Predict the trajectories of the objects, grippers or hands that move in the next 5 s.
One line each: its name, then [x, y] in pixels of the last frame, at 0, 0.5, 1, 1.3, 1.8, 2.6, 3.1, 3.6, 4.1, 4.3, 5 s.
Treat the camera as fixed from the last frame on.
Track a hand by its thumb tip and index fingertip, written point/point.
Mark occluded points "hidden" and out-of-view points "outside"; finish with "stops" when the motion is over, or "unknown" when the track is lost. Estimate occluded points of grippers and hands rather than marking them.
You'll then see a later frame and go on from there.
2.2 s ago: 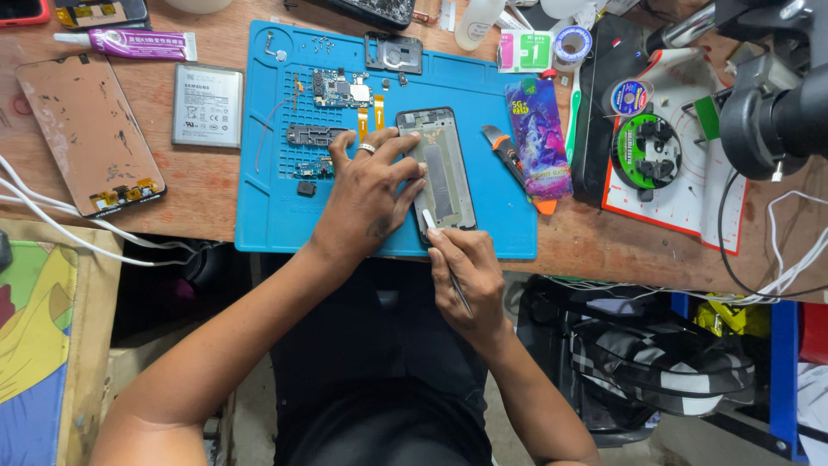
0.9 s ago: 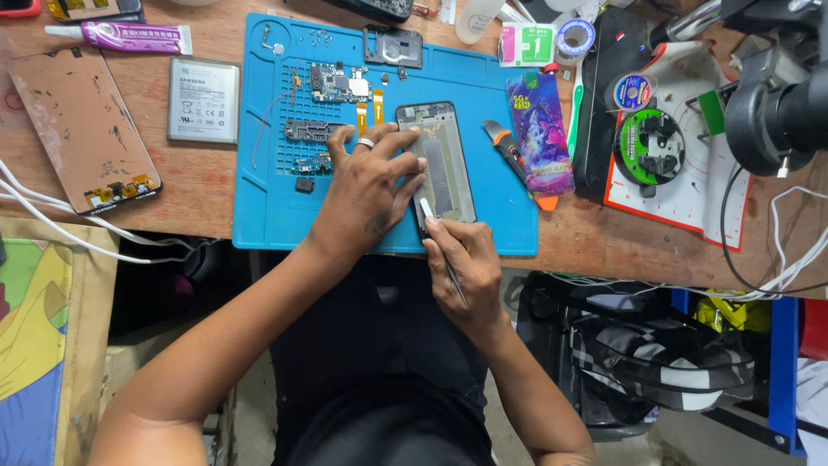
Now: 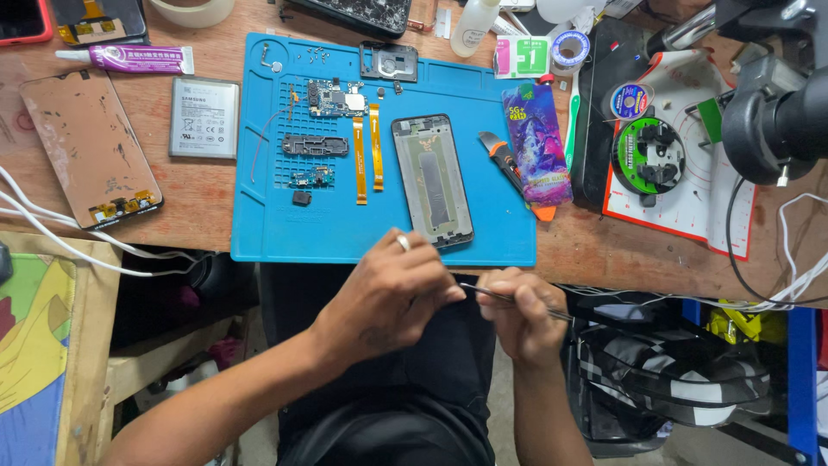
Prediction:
metal tweezers: [515, 302] [505, 274] [490, 270] [487, 266] [489, 266] [489, 264] [492, 268] [489, 269] [492, 272] [485, 259] [488, 241]
left hand: [455, 296]/[437, 297] [465, 395]/[447, 378] [449, 238]/[443, 177] [449, 238]/[438, 178] stops
right hand: [534, 291]/[506, 293] [483, 262]/[486, 242] [472, 252]/[476, 232] [469, 245]/[472, 225] [473, 247]/[475, 230] [472, 244]/[474, 227] [474, 249]/[476, 231] [473, 253]/[476, 236] [473, 249]/[475, 231] [470, 246]/[473, 226] [458, 244]/[471, 227]

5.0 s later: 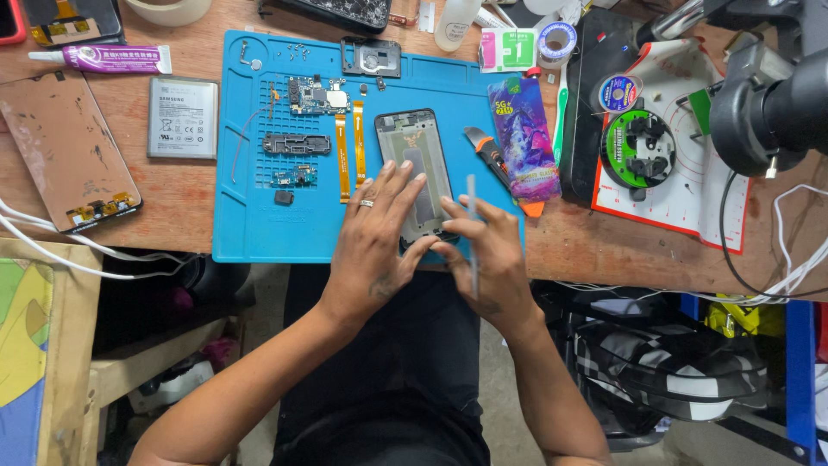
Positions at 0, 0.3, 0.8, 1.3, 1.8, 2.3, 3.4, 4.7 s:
metal tweezers: [472, 238] [477, 265] [468, 264] [516, 268] [521, 251] [501, 257] [490, 268] [495, 273]
left hand: [435, 239]/[418, 173] [434, 236]/[415, 174] [434, 236]/[413, 171] [433, 235]/[423, 166] [460, 243]/[459, 214] [463, 245]/[454, 191] [458, 247]/[455, 187] [461, 246]/[454, 194]
right hand: [442, 242]/[455, 224] [426, 287]/[456, 254] [417, 290]/[447, 249] [489, 262]/[486, 250] [501, 246]/[496, 223] [502, 255]/[492, 230] [482, 253]/[472, 234] [479, 253]/[476, 241]

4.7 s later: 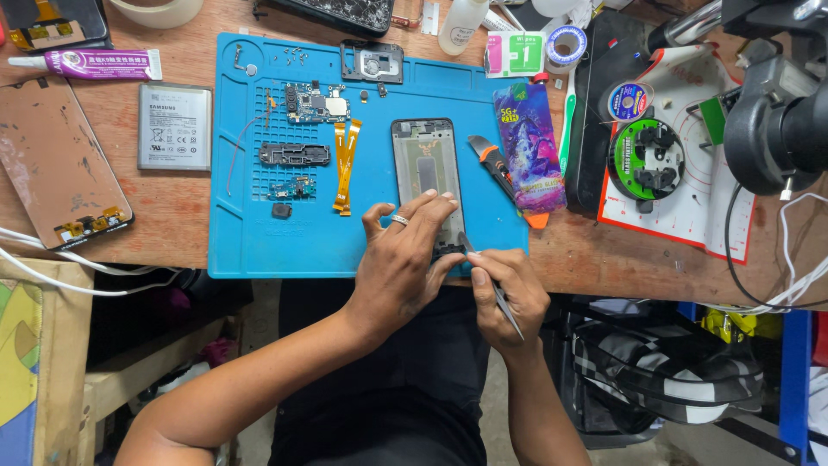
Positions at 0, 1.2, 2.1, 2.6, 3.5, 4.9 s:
grey phone frame with black rim: [428, 186] [427, 184] [427, 183] [426, 184] [426, 192] [314, 116]
metal tweezers: [493, 287] [509, 274] [506, 275] [501, 272] [528, 273] [429, 305]
left hand: [458, 259]/[451, 206] [460, 254]/[458, 229] [459, 255]/[449, 230] [465, 269]/[453, 241] [454, 246]/[426, 183] [323, 166]/[301, 128]
right hand: [476, 267]/[474, 254] [495, 262]/[495, 241] [492, 263]/[492, 244] [483, 262]/[488, 240] [508, 252]/[497, 240] [442, 287]/[423, 256]

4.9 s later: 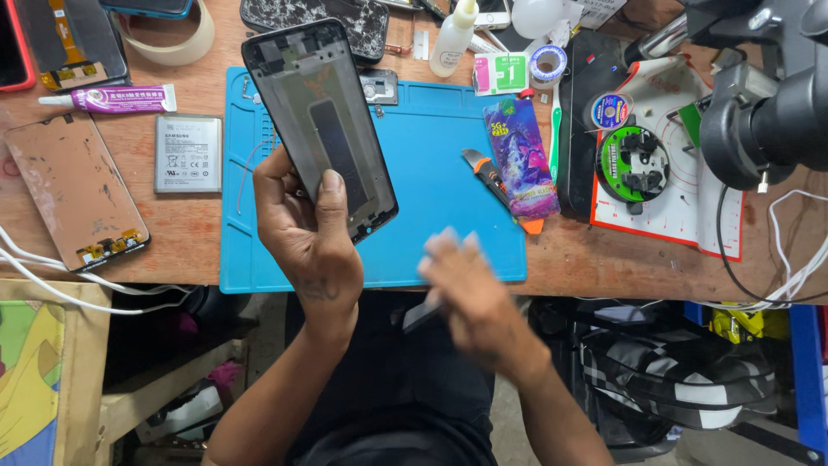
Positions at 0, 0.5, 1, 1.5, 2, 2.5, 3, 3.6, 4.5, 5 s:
grey phone frame with black rim: [321, 133] [379, 164] [416, 186] [409, 188] [406, 193] [404, 193] [403, 193] [413, 193] [433, 212] [430, 214]
metal tweezers: [433, 308] [595, 288] [511, 274] [468, 272] [445, 212] [460, 253] [445, 229] [465, 202] [538, 266] [471, 277]
left hand: [330, 177]/[309, 144] [384, 198]/[366, 165] [422, 206]/[401, 175] [415, 208]/[387, 167] [416, 214]/[385, 156] [412, 214]/[381, 158] [414, 222]/[381, 166] [420, 220]/[384, 164] [447, 270]/[416, 205] [449, 278]/[439, 219]
right hand: [445, 290]/[426, 261] [576, 280]/[566, 249] [499, 281]/[505, 253] [462, 280]/[454, 253] [444, 220]/[438, 194] [461, 269]/[458, 226] [451, 236]/[442, 205] [464, 211]/[467, 175] [524, 267]/[524, 253] [457, 279]/[459, 256]

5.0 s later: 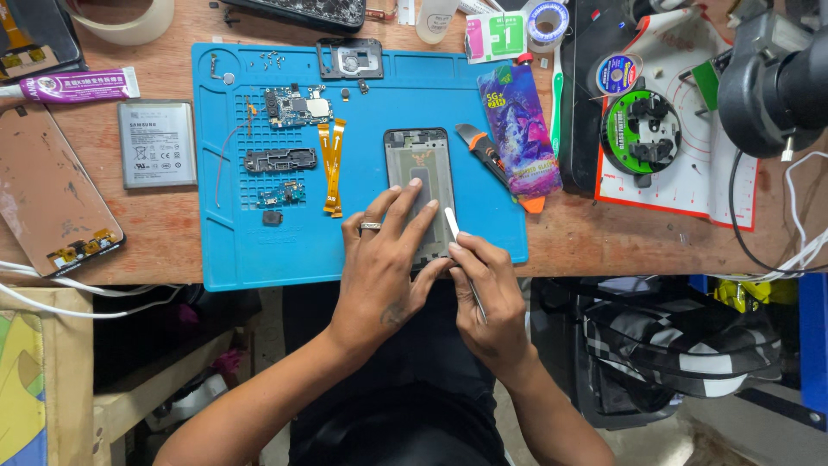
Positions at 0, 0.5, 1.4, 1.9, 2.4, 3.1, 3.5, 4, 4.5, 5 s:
metal tweezers: [466, 265] [466, 289] [464, 270] [463, 257] [465, 272] [464, 267] [463, 259] [458, 242] [458, 246] [459, 252]
right hand: [452, 267]/[452, 244] [450, 275]/[451, 251] [450, 265]/[448, 237] [450, 260]/[449, 230] [450, 265]/[445, 239] [450, 263]/[446, 235] [448, 253]/[446, 222] [444, 243]/[445, 212] stops

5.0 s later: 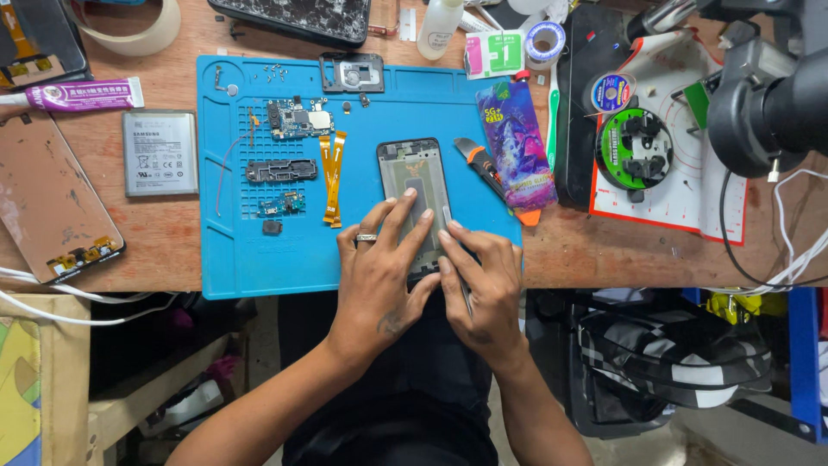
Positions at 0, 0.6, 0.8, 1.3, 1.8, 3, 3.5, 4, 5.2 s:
right hand: [443, 257]/[441, 226] [442, 255]/[438, 226] [442, 259]/[438, 230] [445, 256]/[442, 228] [445, 268]/[442, 241] [447, 268]/[441, 241] [449, 275]/[445, 249] [449, 274]/[444, 248] [450, 269]/[442, 243]

